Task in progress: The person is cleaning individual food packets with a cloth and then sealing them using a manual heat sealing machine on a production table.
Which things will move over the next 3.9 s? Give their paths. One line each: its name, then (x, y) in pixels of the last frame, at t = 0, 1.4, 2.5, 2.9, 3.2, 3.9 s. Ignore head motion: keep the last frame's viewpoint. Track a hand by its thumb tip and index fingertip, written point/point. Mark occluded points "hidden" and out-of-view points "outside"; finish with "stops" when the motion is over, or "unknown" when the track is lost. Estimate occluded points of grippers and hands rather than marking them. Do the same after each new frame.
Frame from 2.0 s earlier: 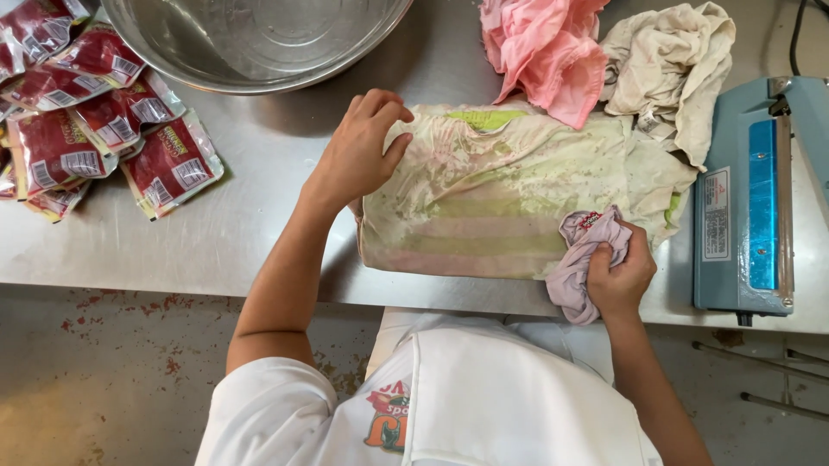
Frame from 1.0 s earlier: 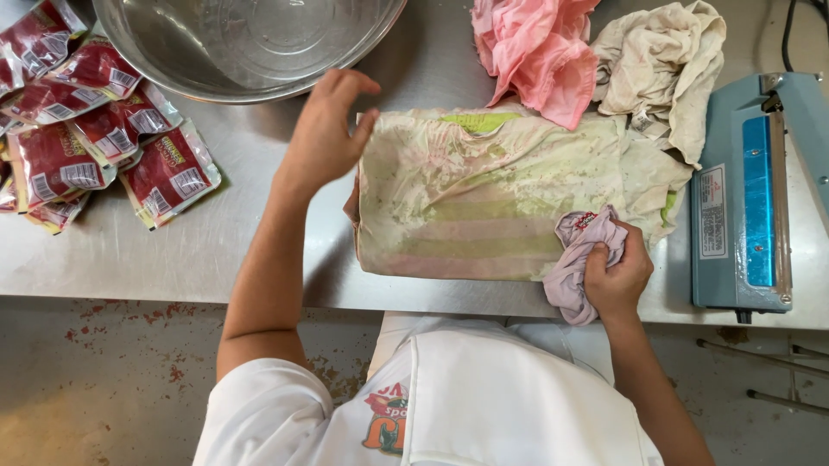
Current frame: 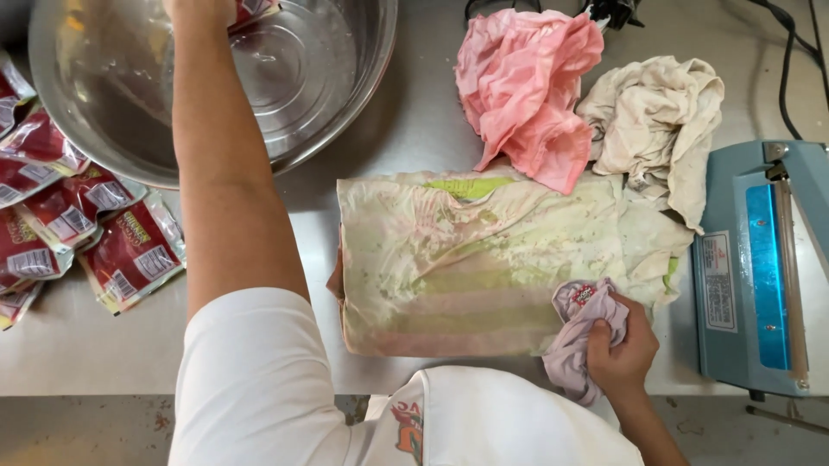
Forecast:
lilac wiping cloth: (582, 337) (641, 272) (641, 272) (611, 280) (628, 294) (460, 335)
red chicken packet: (253, 13) (521, 329) (520, 321) (508, 310) (509, 310) (490, 344)
left hand: (331, 31)/(328, 27) (509, 342)/(507, 327) (466, 307)/(473, 312) (452, 295)/(454, 296) (461, 294)/(462, 277) (455, 308)/(455, 317)
right hand: (603, 321)/(610, 296) (531, 285)/(530, 287) (599, 313)/(589, 318) (623, 252)/(644, 232) (664, 261)/(685, 246) (462, 357)/(449, 289)

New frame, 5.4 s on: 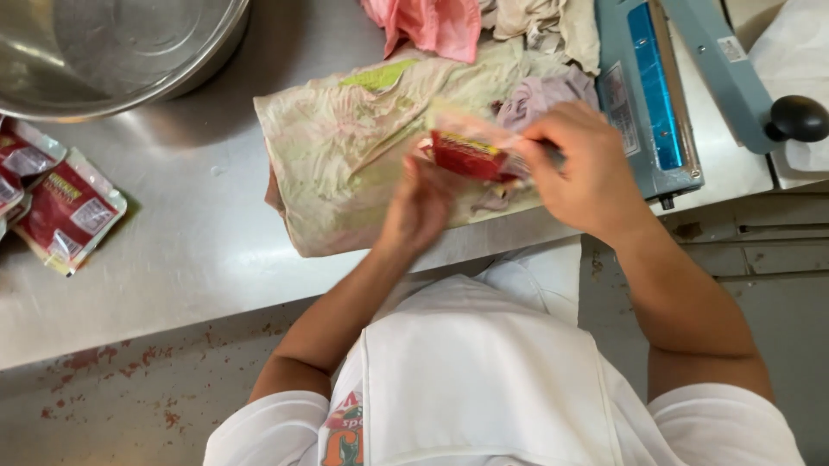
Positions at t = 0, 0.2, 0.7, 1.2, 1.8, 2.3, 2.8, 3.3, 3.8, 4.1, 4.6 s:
lilac wiping cloth: (544, 104) (544, 104) (544, 104) (544, 104) (544, 104) (544, 104) (544, 104) (544, 104) (544, 104) (544, 104) (512, 116)
red chicken packet: (471, 146) (577, 166) (634, 90) (626, 88) (616, 91) (616, 90) (617, 90) (620, 90) (622, 83) (491, 97) (377, 161)
blue-grey heat sealer lever arm: (719, 58) (719, 58) (719, 58) (713, 64) (685, 72) (687, 66) (686, 65) (691, 65) (705, 56) (674, 24) (673, 39)
left hand: (410, 158)/(436, 142) (527, 194)/(545, 167) (607, 109)/(595, 91) (598, 107)/(586, 80) (597, 111)/(584, 81) (588, 97)/(587, 85) (588, 99)/(584, 83) (595, 99)/(596, 86) (619, 94)/(603, 67) (472, 122)/(475, 73) (387, 166)/(389, 130)
right hand: (513, 144)/(521, 153) (636, 164)/(637, 165) (698, 81)/(706, 96) (764, 93)/(801, 59) (728, 144)/(724, 121) (730, 142)/(724, 127) (730, 142)/(715, 134) (734, 146)/(723, 138) (768, 112)/(760, 102) (685, 75)/(680, 49) (516, 110)/(498, 82)

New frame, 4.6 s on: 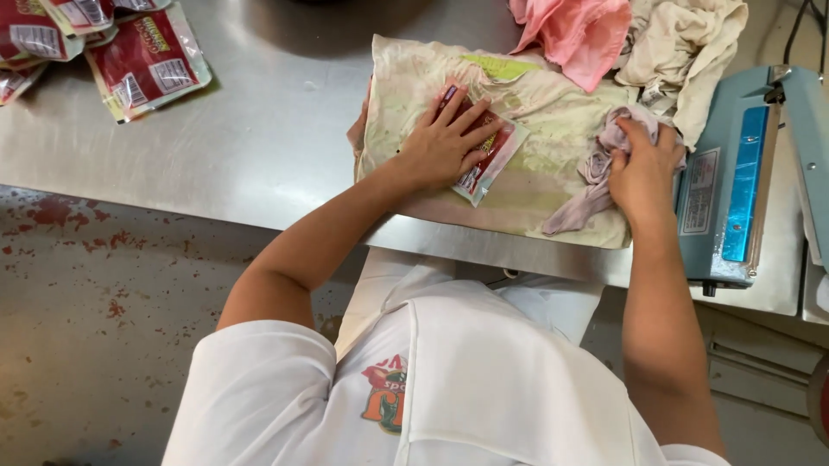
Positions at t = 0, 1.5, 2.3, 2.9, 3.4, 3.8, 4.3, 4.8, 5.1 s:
lilac wiping cloth: (609, 158) (501, 106) (486, 179) (557, 170) (559, 170) (536, 180) (536, 178) (573, 175) (573, 175)
red chicken packet: (479, 145) (453, 146) (460, 143) (462, 136) (462, 136) (464, 138) (463, 138) (499, 116) (568, 172)
left hand: (487, 153)/(504, 121) (394, 152)/(395, 155) (398, 153)/(397, 155) (479, 195)/(480, 184) (470, 192)/(473, 186) (481, 183)/(474, 188) (478, 182)/(471, 187) (523, 151)/(518, 159) (522, 162)/(509, 155)
right hand: (624, 153)/(620, 121) (502, 127)/(487, 93) (486, 211)/(472, 189) (545, 203)/(547, 176) (556, 186)/(568, 155) (507, 205)/(491, 181) (503, 190)/(491, 169) (497, 199)/(518, 176) (614, 170)/(606, 201)

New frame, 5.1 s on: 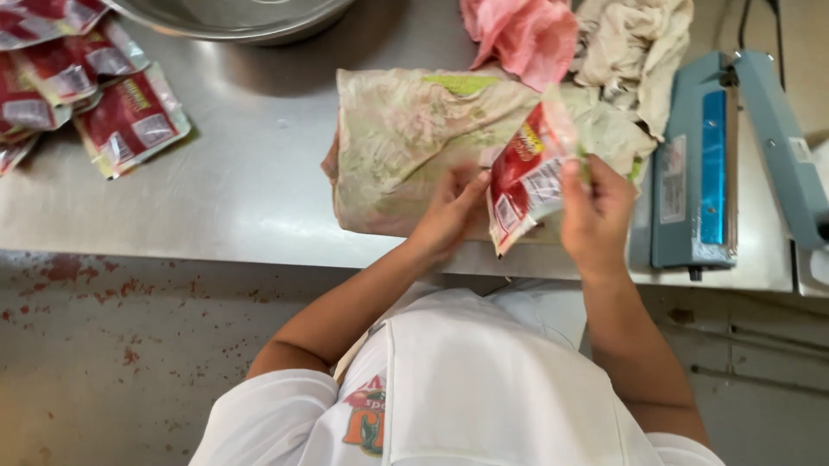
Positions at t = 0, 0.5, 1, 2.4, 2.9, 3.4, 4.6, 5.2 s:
red chicken packet: (531, 175) (684, 190) (680, 164) (574, 142) hidden hidden hidden hidden
blue-grey heat sealer lever arm: (784, 145) (784, 145) (765, 151) hidden hidden (780, 132) hidden hidden
left hand: (486, 170)/(478, 164) (670, 184)/(671, 168) (671, 156)/(670, 150) (584, 144)/(589, 113) (152, 75)/(121, 63) (499, 204)/(499, 144) (504, 228)/(505, 163) (504, 229)/(502, 159)
right hand: (570, 168)/(569, 199) outside (785, 225)/(805, 196) unknown

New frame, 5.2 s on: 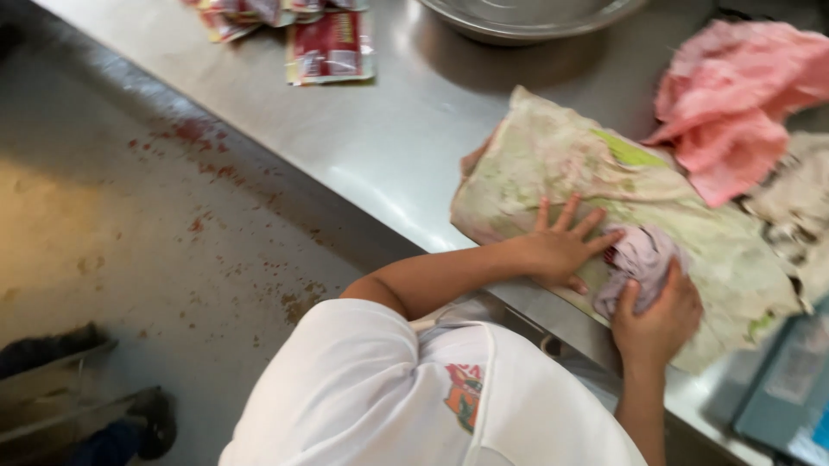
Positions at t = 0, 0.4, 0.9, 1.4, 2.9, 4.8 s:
lilac wiping cloth: (641, 265) (634, 266) (644, 268) (645, 267) (640, 269) (720, 282)
left hand: (586, 295)/(622, 231) (588, 294)/(623, 231) (585, 295)/(623, 234) (587, 294)/(623, 235) (581, 294)/(626, 233) outside
right hand: (633, 281)/(673, 261) (632, 280)/(674, 260) (630, 282)/(674, 260) (628, 283)/(673, 261) (627, 285)/(669, 262) (719, 288)/(761, 282)

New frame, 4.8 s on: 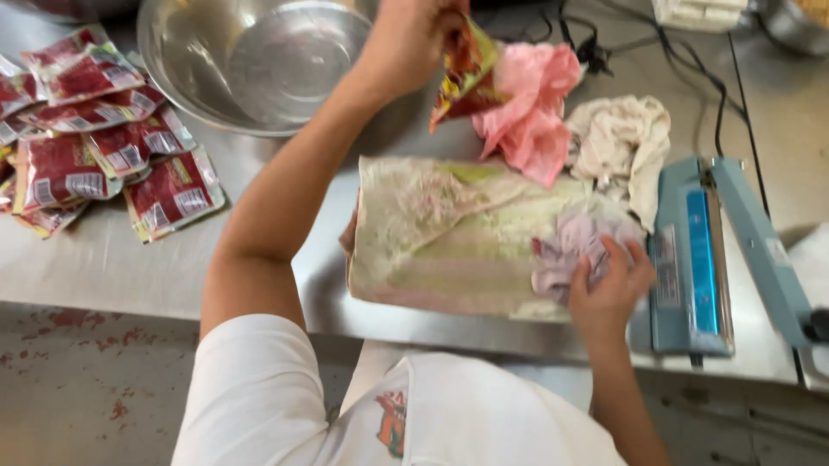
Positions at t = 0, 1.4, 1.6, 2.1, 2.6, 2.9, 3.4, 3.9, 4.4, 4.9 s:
lilac wiping cloth: (580, 252) (603, 259) (603, 259) (577, 262) (607, 270) (456, 265) (477, 271) (559, 288) (616, 259) (616, 259)
red chicken packet: (466, 71) (511, 256) (513, 258) (509, 269) (502, 270) (511, 293) (521, 292) (506, 284) (513, 287) (672, 325)
left hand: (458, 11)/(463, 26) (467, 226)/(473, 232) (465, 233)/(470, 240) (463, 247)/(466, 239) (469, 243)/(474, 245) (455, 261)/(453, 237) (463, 260)/(458, 260) (483, 266)/(480, 268) (480, 267)/(471, 249) (625, 307)/(632, 314)
right hand: (582, 258)/(604, 241) (553, 271)/(557, 273) (554, 275)/(557, 276) (584, 251)/(614, 231) (638, 253)/(680, 261) (457, 304)/(440, 210) (490, 290)/(487, 260) (566, 308)/(556, 269) (538, 279)/(549, 293) (731, 340)/(722, 348)

